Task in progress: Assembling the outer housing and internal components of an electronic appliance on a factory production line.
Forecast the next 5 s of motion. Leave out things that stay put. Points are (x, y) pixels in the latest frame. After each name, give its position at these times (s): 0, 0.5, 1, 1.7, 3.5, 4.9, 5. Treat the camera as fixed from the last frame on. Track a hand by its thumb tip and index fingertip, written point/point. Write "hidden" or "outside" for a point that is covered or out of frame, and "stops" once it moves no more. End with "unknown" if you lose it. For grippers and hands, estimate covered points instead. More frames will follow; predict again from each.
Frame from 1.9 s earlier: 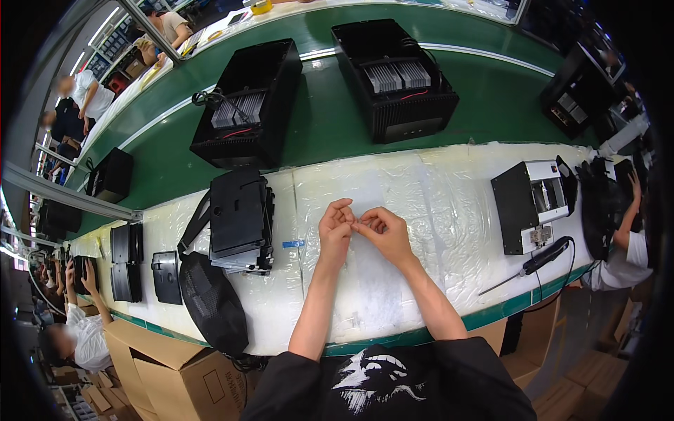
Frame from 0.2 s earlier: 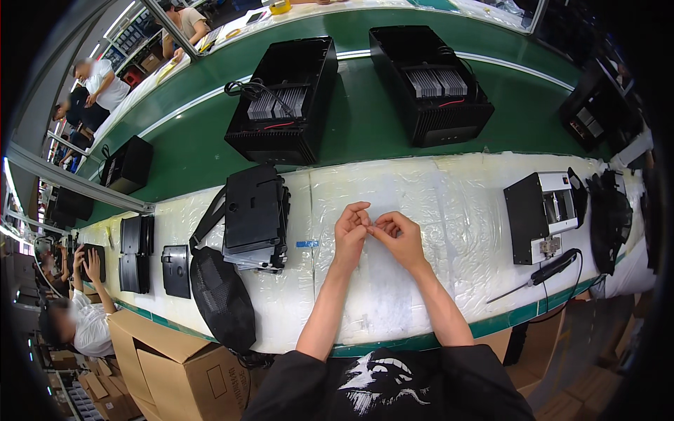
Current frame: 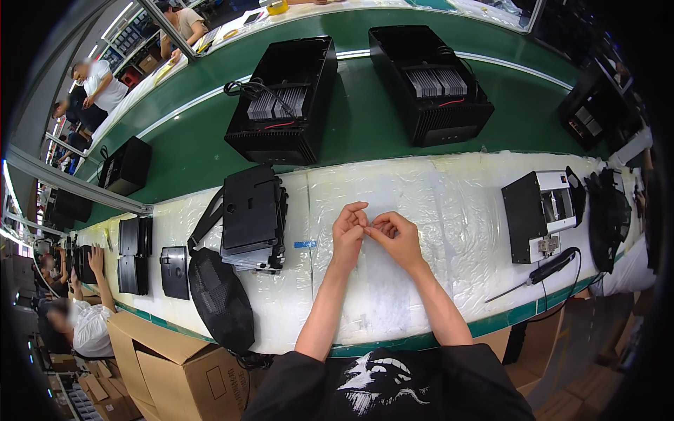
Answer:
black appliance housing with heat sinks: (282, 101) (282, 101) (282, 101) (282, 101) (345, 87) (390, 238) (386, 227)
bundled black power cord: (249, 89) (249, 89) (249, 89) (249, 89) (249, 89) (304, 242) (299, 243)
left hand: (363, 230)/(367, 205) (362, 233)/(366, 205) (362, 232)/(366, 205) (363, 227)/(363, 205) (319, 133)/(314, 115) (413, 326)/(411, 315) (414, 326)/(411, 315)
right hand: (368, 231)/(377, 225) (367, 231)/(376, 226) (368, 230)/(376, 226) (369, 229)/(376, 225) (409, 203)/(414, 193) (327, 263)/(328, 228) (335, 261)/(320, 230)

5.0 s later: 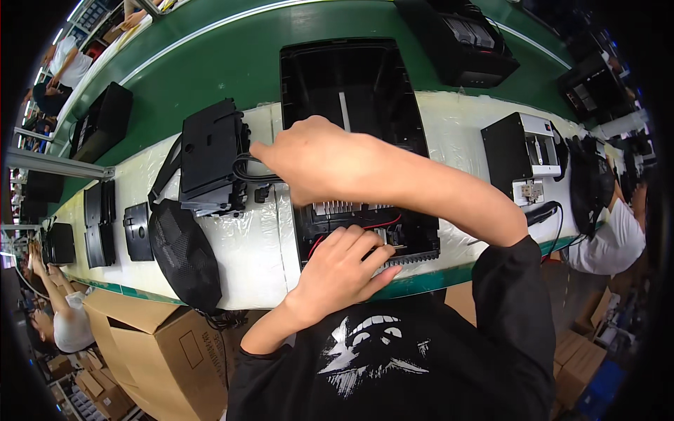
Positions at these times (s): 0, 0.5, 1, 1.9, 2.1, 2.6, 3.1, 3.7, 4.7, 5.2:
black appliance housing with heat sinks: (355, 142) (354, 152) (352, 153) (355, 155) (355, 154) (357, 155) (361, 172) stops
black plastic divider panel: (211, 149) (211, 149) (211, 149) (211, 149) (211, 149) (211, 149) (211, 149) (211, 149) (400, 172) (363, 139)
bundled black power cord: (256, 171) (503, 112) (554, 239) (462, 249) (465, 237) (453, 253) (448, 264) (450, 277) stops
left hand: (392, 265)/(388, 252) (412, 255)/(413, 210) (421, 243)/(428, 225) (420, 243)/(420, 231) (419, 244)/(420, 235) (408, 242)/(420, 237) (336, 195)/(334, 167) (244, 171)/(223, 150) (342, 254)/(383, 184) (277, 144)/(278, 128)
right hand: (298, 190)/(281, 157) (477, 82)/(482, 52) (553, 225)/(559, 218) (442, 239)/(446, 239) (444, 241)/(447, 237) (442, 237)/(445, 236) (445, 235)/(441, 211) (461, 236)/(448, 234) (447, 202)/(437, 149) (420, 158)/(429, 126)

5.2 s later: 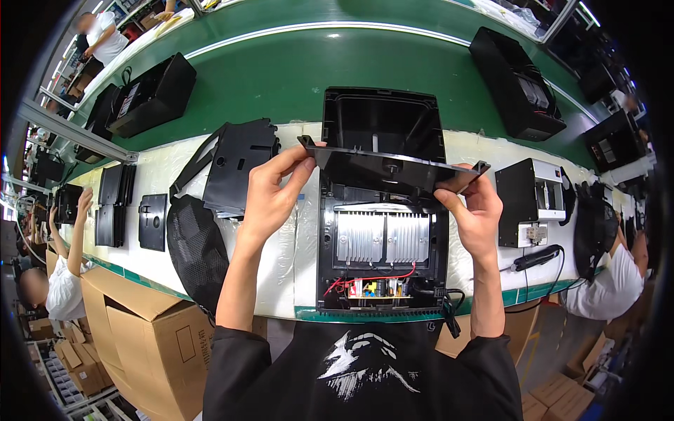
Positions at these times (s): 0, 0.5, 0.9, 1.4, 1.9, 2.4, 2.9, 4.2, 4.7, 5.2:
black plastic divider panel: (390, 172) (388, 174) (390, 176) (387, 177) (377, 174) (379, 176) (397, 180) (403, 184) stops
black electric screwdriver: (536, 258) (536, 258) (536, 258) (536, 258) (536, 258) (536, 258) (536, 258) (536, 258) (536, 258) (551, 269)
left hand: (311, 164)/(314, 149) (309, 169)/(312, 155) (310, 172)/(313, 159) (308, 175)/(311, 166) (298, 174)/(301, 164) (301, 175)/(304, 167) (360, 186)/(379, 165) (379, 188)/(394, 176) (374, 195)/(389, 179) (337, 209)/(346, 171)
right hand: (438, 196)/(451, 168) (438, 196)/(447, 167) (441, 197)/(451, 169) (436, 189)/(447, 161) (432, 186)/(444, 168) (431, 189)/(442, 170) (422, 195)/(426, 173) (420, 189)/(422, 179) (553, 251)/(554, 259) (558, 262)/(560, 263)

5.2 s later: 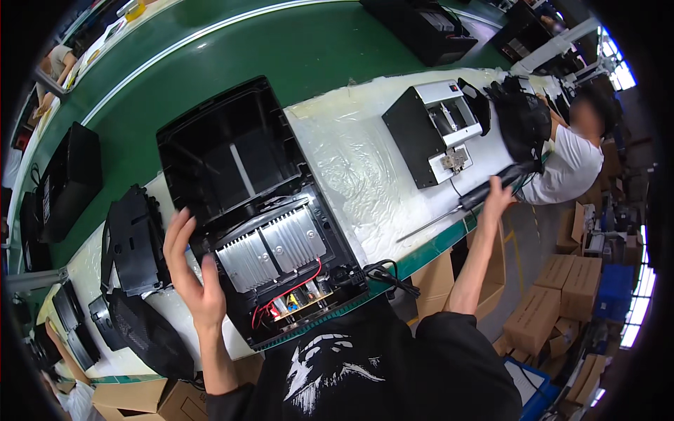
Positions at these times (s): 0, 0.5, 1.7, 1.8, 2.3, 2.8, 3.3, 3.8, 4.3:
black appliance housing with heat sinks: (255, 208) (253, 209) (269, 203) (266, 205) (268, 206) (270, 207) (272, 207) (273, 205) (266, 207)
black electric screwdriver: (490, 187) (563, 188) (580, 283) (577, 320) (449, 356) (428, 344) (418, 320) (500, 332) (555, 241)
left hand: (206, 258)/(191, 220) (231, 301)/(185, 251) (246, 298)/(213, 248) stops
right hand: (497, 174)/(499, 172) (598, 218)/(595, 168) unknown

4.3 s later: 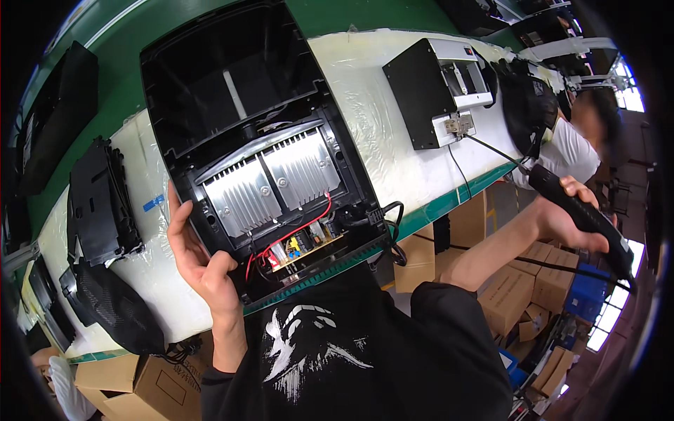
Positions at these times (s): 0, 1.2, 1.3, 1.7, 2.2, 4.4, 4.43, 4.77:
black appliance housing with heat sinks: (255, 149) (250, 154) (248, 154) (238, 161) (240, 158) (270, 165) (274, 167) (296, 187)
black electric screwdriver: (577, 214) (589, 309) (589, 320) (449, 385) (356, 376) (588, 270) (585, 267) (575, 204)
left hand: (225, 258)/(189, 200) (232, 252)/(197, 193) (233, 249)/(197, 192) (232, 246)/(199, 198) (236, 244)/(205, 193) (169, 199)/(203, 125) (166, 192)/(207, 120) (234, 97)/(290, 96)

